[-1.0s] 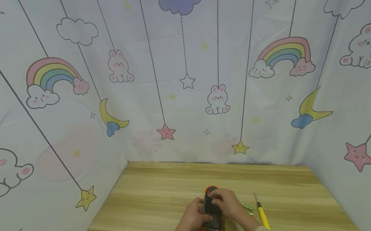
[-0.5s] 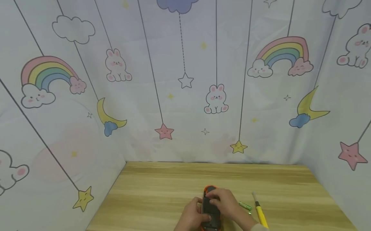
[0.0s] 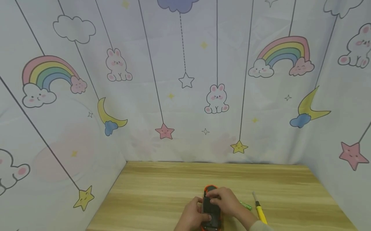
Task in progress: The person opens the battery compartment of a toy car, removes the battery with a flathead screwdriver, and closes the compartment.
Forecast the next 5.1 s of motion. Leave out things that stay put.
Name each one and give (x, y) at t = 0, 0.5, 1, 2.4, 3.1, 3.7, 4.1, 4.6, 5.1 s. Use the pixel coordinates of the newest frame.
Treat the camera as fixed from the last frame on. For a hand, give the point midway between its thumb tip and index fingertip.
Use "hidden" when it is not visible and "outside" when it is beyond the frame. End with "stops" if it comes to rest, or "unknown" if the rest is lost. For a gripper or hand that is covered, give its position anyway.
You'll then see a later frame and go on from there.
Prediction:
left hand: (204, 207) (204, 208) (204, 208) (204, 208) (204, 208) (204, 208) (202, 203) (201, 201) (200, 199)
right hand: (205, 198) (206, 199) (206, 200) (207, 201) (208, 201) (210, 204) (209, 205) (206, 201) (206, 202)

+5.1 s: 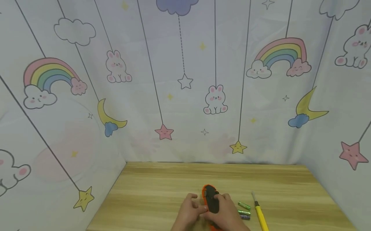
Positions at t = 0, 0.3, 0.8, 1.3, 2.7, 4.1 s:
left hand: (199, 199) (196, 194) (202, 201) (204, 200) (203, 200) (205, 204)
right hand: (205, 202) (208, 199) (208, 195) (208, 193) (209, 198) (214, 203)

